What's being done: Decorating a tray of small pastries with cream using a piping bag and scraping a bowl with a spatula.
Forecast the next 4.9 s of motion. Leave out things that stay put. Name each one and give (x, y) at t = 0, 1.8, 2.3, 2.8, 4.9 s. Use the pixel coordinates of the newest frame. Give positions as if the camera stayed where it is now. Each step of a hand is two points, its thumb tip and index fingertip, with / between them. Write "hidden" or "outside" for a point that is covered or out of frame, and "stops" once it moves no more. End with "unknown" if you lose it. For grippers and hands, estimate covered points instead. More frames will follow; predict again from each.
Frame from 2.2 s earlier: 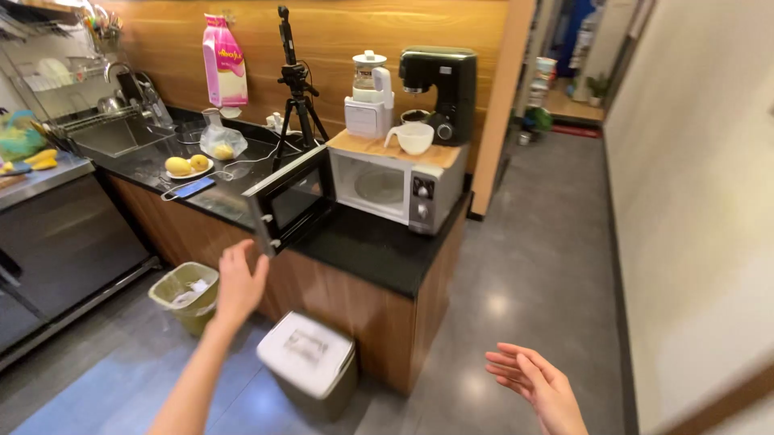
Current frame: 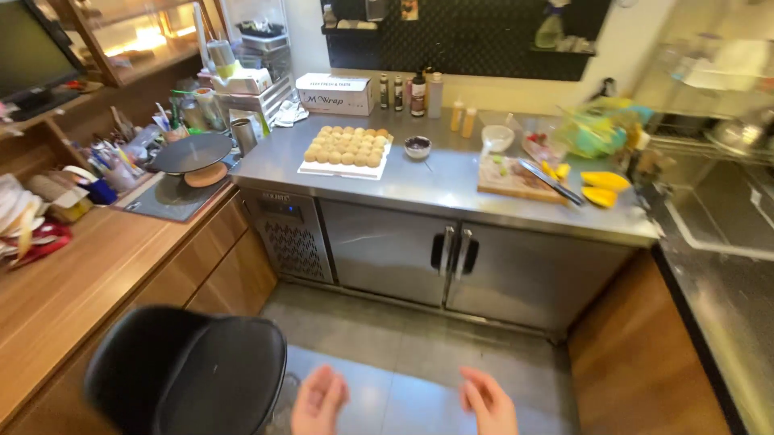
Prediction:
steel bowl of cream with spatula: hidden hidden hidden (410, 223) (458, 172)
stainless steel fridge door: (385, 251) (380, 255) (334, 250) stops
right hand: (469, 385)/(462, 372) (435, 298)/(436, 291) (471, 203)/(474, 194) (465, 200)/(466, 195) unknown

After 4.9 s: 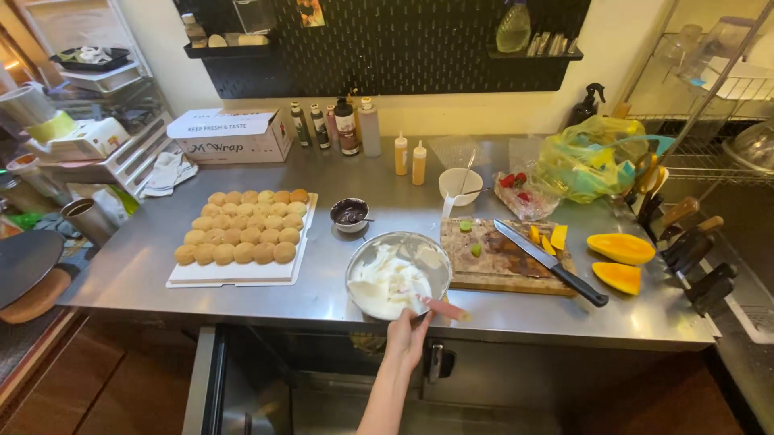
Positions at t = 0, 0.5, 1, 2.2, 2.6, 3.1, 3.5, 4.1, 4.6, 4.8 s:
piping bag of white cream: hidden hidden (366, 229) (299, 197) (184, 193) (215, 183) (232, 177) (243, 208) stops
steel bowl of cream with spatula: (398, 275) (415, 285) (415, 285) (415, 285) (415, 285) (415, 285) (415, 285) hidden hidden hidden
stainless steel fridge door: (230, 384) (256, 403) (269, 364) hidden hidden hidden hidden hidden hidden hidden
left hand: (417, 315)/(419, 303) outside (334, 359)/(335, 353) (274, 155)/(293, 168) (215, 110)/(204, 131) (179, 134)/(192, 163) (197, 186)/(215, 198) (236, 222)/(259, 222) stops

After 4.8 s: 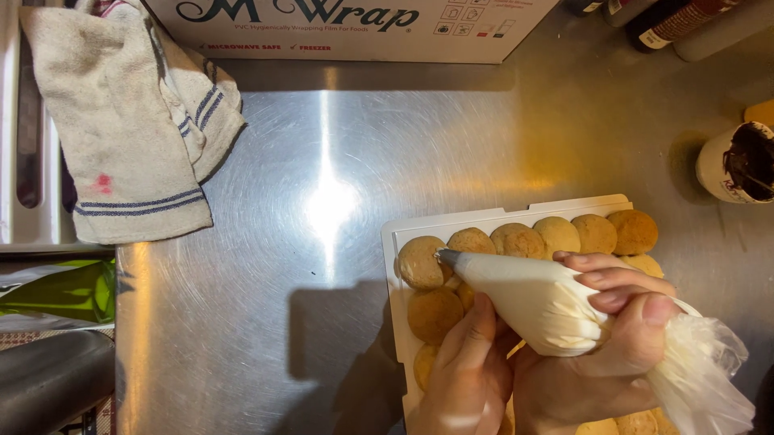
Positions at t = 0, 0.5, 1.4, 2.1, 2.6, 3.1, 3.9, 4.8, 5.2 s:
piping bag of white cream: (554, 307) (548, 308) (551, 315) (559, 305) (606, 320) (587, 307) (577, 316) (599, 311) (674, 312)
left hand: (481, 299)/(516, 281) (474, 301)/(512, 277) (471, 308)/(505, 280) (481, 304)/(509, 282) (528, 312)/(552, 309) (509, 299)/(540, 298) (501, 315)/(525, 290) (515, 305)/(542, 299) (563, 309)/(583, 293)
right hand: (658, 307)/(600, 306) (650, 306)/(583, 297) (639, 310)/(584, 310) (667, 311)/(604, 317) (743, 327)/(669, 326) (713, 309)/(643, 319) (701, 319)/(628, 328) (737, 315)/(664, 325) outside/(728, 322)

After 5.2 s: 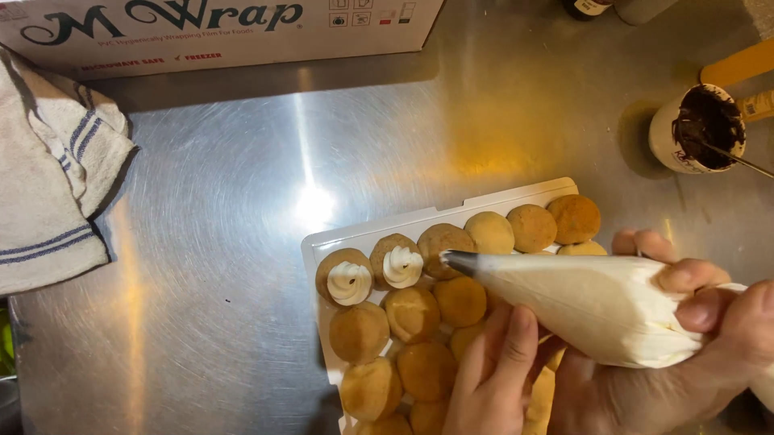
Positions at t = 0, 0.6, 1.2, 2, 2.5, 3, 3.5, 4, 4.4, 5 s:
piping bag of white cream: (611, 309) (578, 294) (570, 296) (577, 309) (581, 295) (606, 303) (600, 293) (592, 297) (593, 306) (603, 301)
left hand: (506, 311)/(532, 290) (506, 303)/(529, 281) (496, 307)/(519, 282) (503, 320)/(515, 295) (498, 308)/(523, 285) (531, 327)/(551, 299) (523, 317)/(543, 288) (518, 321)/(536, 291) (518, 322)/(545, 290) (526, 321)/(547, 295)
right hand: (745, 306)/(659, 320) (721, 289)/(634, 303) (715, 291)/(629, 310) (715, 304)/(633, 320) (735, 296)/(648, 317) (756, 304)/(664, 315) (749, 297)/(659, 311) (744, 294)/(654, 315) (743, 306)/(657, 328) (754, 299)/(668, 320)

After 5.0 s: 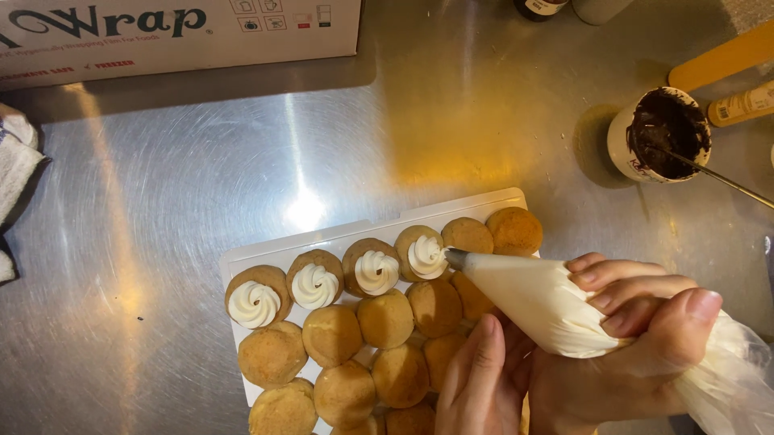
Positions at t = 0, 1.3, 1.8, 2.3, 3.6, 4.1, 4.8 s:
piping bag of white cream: (561, 307) (579, 296) (570, 306) (585, 314) (610, 300) (596, 307) (601, 318)
left hand: (487, 326)/(514, 298) (515, 337)/(511, 319) unknown
right hand: (706, 310)/(621, 330) (729, 299)/(637, 317) (716, 304)/(627, 331) (728, 316)/(637, 337) outside/(674, 326) (761, 320)/(662, 333) (766, 319)/(664, 340)

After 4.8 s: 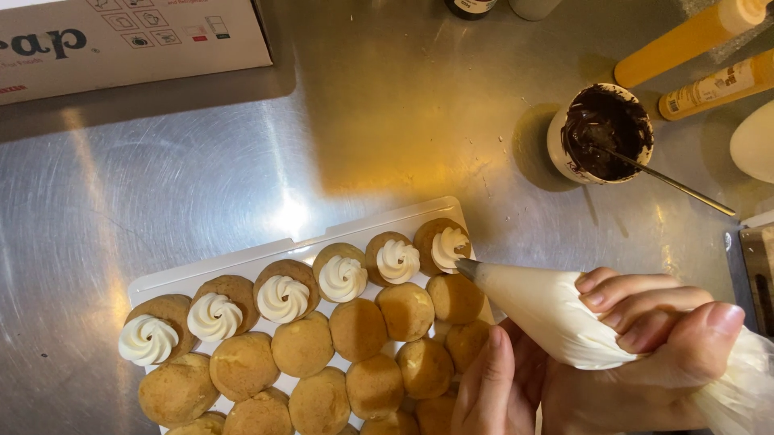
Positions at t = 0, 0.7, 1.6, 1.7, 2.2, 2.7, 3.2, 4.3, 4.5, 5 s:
piping bag of white cream: (576, 319) (596, 299) outside outside outside outside outside outside outside outside
left hand: (510, 352)/(506, 327) (509, 319)/(528, 273) unknown
right hand: (732, 319)/(634, 342) (773, 334)/(682, 336) outside outside outside outside outside outside outside outside

